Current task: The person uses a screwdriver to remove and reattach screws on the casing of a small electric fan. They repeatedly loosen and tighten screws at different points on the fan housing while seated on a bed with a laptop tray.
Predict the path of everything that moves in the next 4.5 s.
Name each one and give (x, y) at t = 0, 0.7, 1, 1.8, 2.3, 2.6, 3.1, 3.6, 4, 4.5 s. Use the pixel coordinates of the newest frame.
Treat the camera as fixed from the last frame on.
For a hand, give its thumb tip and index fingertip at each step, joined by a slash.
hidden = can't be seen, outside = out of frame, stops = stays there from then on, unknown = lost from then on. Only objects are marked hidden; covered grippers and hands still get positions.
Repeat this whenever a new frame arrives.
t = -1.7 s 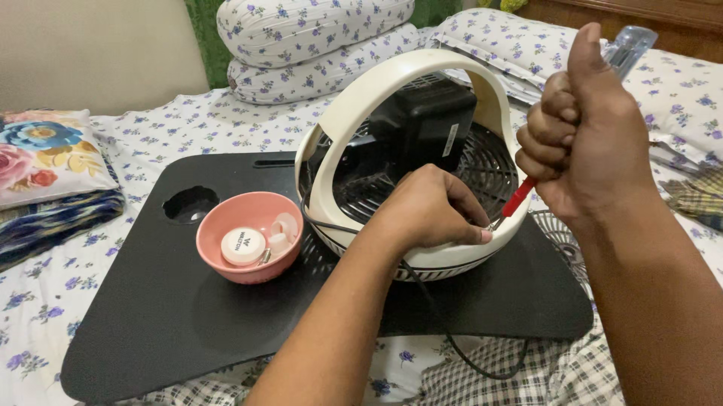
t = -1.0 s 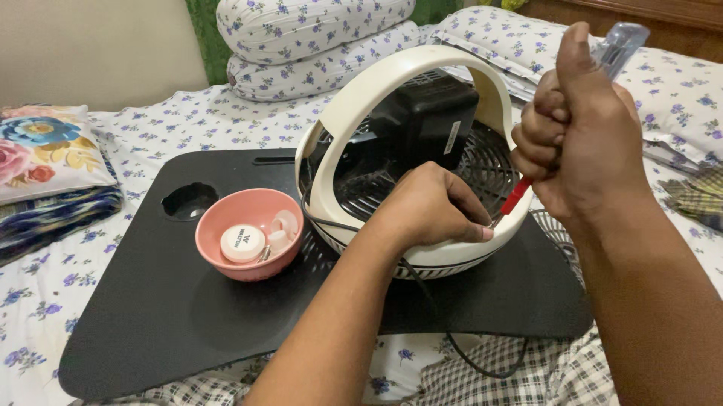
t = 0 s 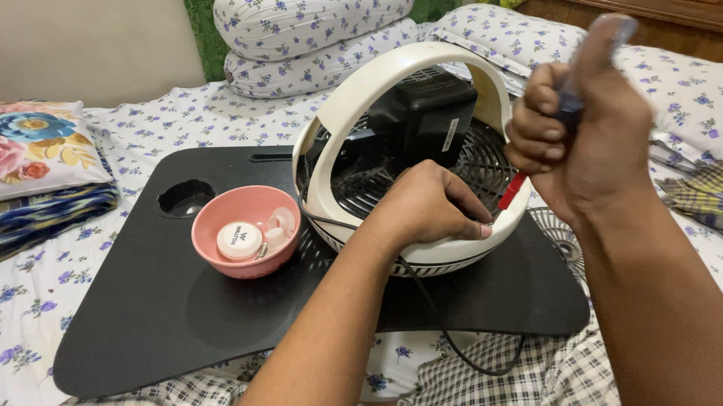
screwdriver with clear handle and red shaft: (559, 122) (564, 128) (535, 121) (526, 120) (527, 123) (527, 125) (531, 126) (536, 131) (539, 130) (528, 128)
left hand: (484, 237)/(485, 216) (514, 188)/(519, 180) (511, 180)/(531, 183) (522, 177)/(525, 170) (517, 180)/(529, 184) (526, 182)/(507, 171) (519, 175)/(534, 179) (521, 182)/(517, 173) (519, 180)/(512, 171) (518, 170)/(521, 168)
right hand: (622, 22)/(560, 121) (545, 71)/(557, 82) (600, 32)/(555, 31) (580, 24)/(551, 44) outside/(531, 26) (609, 17)/(545, 78) outside/(558, 79) (597, 8)/(548, 65) (640, 6)/(571, 65) (570, 1)/(565, 73)

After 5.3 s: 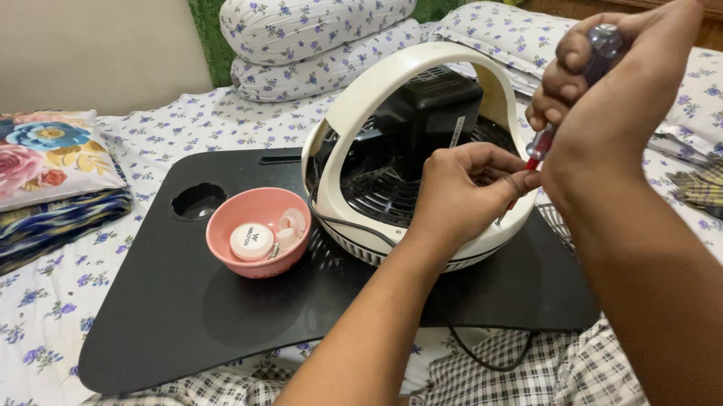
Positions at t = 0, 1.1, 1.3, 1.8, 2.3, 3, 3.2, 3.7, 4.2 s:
screwdriver with clear handle and red shaft: (549, 126) (536, 130) (530, 131) (540, 131) (528, 131) (539, 131) (530, 132) stops
left hand: (538, 177)/(526, 174) (527, 172)/(522, 166) (518, 169)/(521, 164) (536, 178)/(525, 169) (528, 173)/(521, 154) (533, 170)/(528, 165) (526, 174)/(522, 169) (525, 171)/(523, 163) (527, 167)/(528, 162)
right hand: (645, 3)/(580, 62) (591, 11)/(568, 84) (589, 4)/(551, 86) (590, 2)/(571, 74) (569, 5)/(555, 75) (629, 16)/(577, 64) (572, 13)/(543, 80) (591, 7)/(562, 67) (592, 11)/(567, 74)

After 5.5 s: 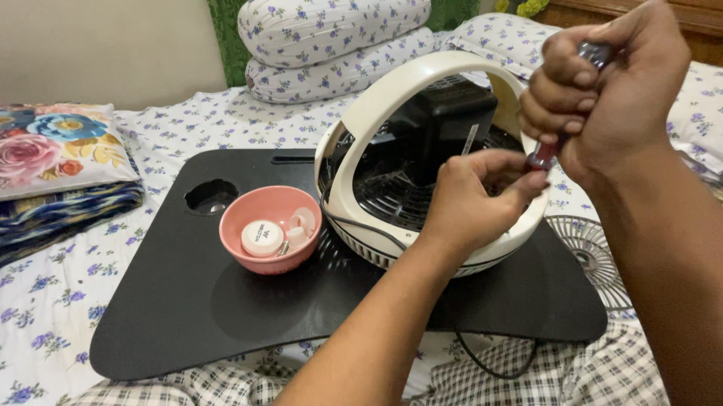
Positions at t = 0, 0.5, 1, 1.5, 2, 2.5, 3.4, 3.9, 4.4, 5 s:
screwdriver with clear handle and red shaft: (550, 140) (543, 142) (544, 141) (545, 145) (549, 139) (543, 141) (547, 140) (534, 141) (537, 142) (541, 142)
left hand: (544, 179)/(536, 172) (535, 175)/(544, 180) (534, 180)/(542, 179) (533, 186)/(531, 184) (546, 179)/(537, 175) (542, 183)/(537, 192) (526, 177)/(538, 194) (525, 172)/(536, 198) (527, 162)/(532, 187) (529, 182)/(531, 198)
right hand: (616, 17)/(598, 85) (593, 21)/(605, 92) (576, 7)/(574, 78) (602, 19)/(572, 82) (613, 25)/(596, 86) (600, 22)/(611, 96) (600, 30)/(574, 95) (581, 6)/(575, 104) (568, 9)/(556, 104) (597, 17)/(538, 89)

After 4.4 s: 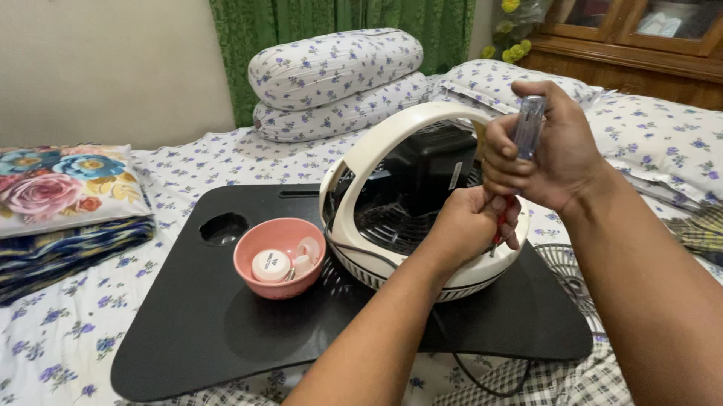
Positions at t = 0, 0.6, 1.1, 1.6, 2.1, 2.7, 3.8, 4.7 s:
screwdriver with clear handle and red shaft: (513, 177) (517, 177) (516, 174) (506, 174) (506, 174) (511, 171) (528, 171) (553, 161)
left hand: (508, 193)/(514, 215) (511, 211)/(515, 225) (507, 205)/(510, 212) (507, 199)/(516, 216) (507, 203)/(516, 215) (508, 204)/(516, 206) (515, 204)/(515, 193) (518, 214)/(516, 208)
right hand: (524, 75)/(522, 147) (548, 80)/(507, 135) (558, 85)/(524, 135) (524, 81)/(527, 130) (522, 77)/(520, 123) (548, 86)/(527, 124) (567, 81)/(555, 120) (605, 82)/(573, 122)

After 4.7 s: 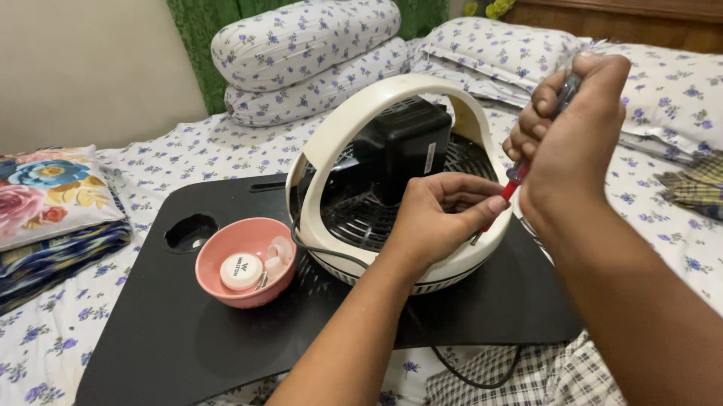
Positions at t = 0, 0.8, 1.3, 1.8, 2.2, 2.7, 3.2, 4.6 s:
screwdriver with clear handle and red shaft: (533, 143) (519, 158) (499, 163) (513, 165) (496, 162) (499, 161) (486, 162) (407, 195)
left hand: (499, 203)/(497, 195) (496, 197)/(493, 194) (500, 204)/(492, 196) (498, 204)/(500, 201) (490, 203)/(499, 205) (487, 200)/(502, 210) (481, 199)/(493, 211) (200, 269)/(179, 303)
right hand: (590, 48)/(554, 98) (561, 55)/(528, 103) (500, 57)/(535, 115) (503, 64)/(515, 117) (493, 50)/(528, 112) (532, 48)/(526, 111) (485, 84)/(465, 112) (333, 183)/(353, 183)

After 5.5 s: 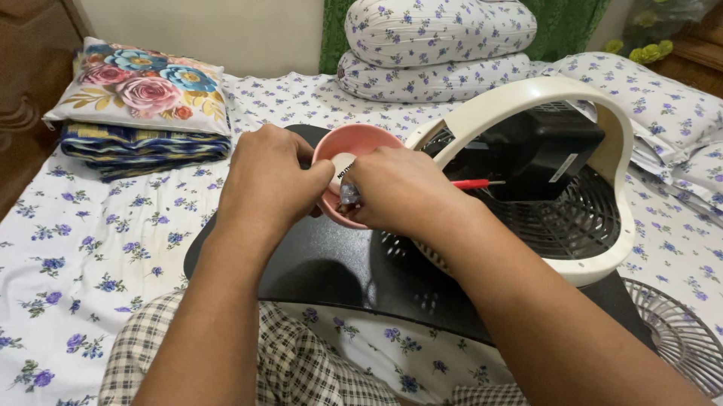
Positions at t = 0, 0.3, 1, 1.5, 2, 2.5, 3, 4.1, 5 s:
screwdriver with clear handle and red shaft: (418, 188) (413, 190) (625, 178) outside outside outside (645, 388) outside (697, 208)
cream and black electric fan: (514, 184) (514, 184) (514, 184) (514, 184) (516, 190) (524, 183) (509, 165) (504, 188) (504, 194)
pink bowl of small parts: (358, 176) (356, 178) (323, 185) (303, 190) stops
black power cord: (515, 323) (515, 323) (515, 323) (515, 323) (515, 323) (515, 323) (592, 329) (641, 185) (645, 190)
small metal screw: hidden hidden hidden (680, 206) (638, 250) (594, 296) (547, 345) hidden hidden
left hand: (326, 162)/(317, 174) (321, 164)/(316, 175) (287, 176)/(283, 198) (273, 195)/(260, 206) (563, 140)/(495, 91) (571, 114)/(528, 102) (597, 98)/(530, 99) (556, 122)/(524, 109) (693, 276)/(692, 202)
right hand: (359, 213)/(369, 201) (348, 212)/(360, 200) (554, 139)/(565, 130) (688, 216)/(691, 212) (686, 248)/(675, 249) (641, 301)/(628, 298) (557, 354)/(554, 349) (702, 147)/(697, 141) (696, 156)/(698, 157)

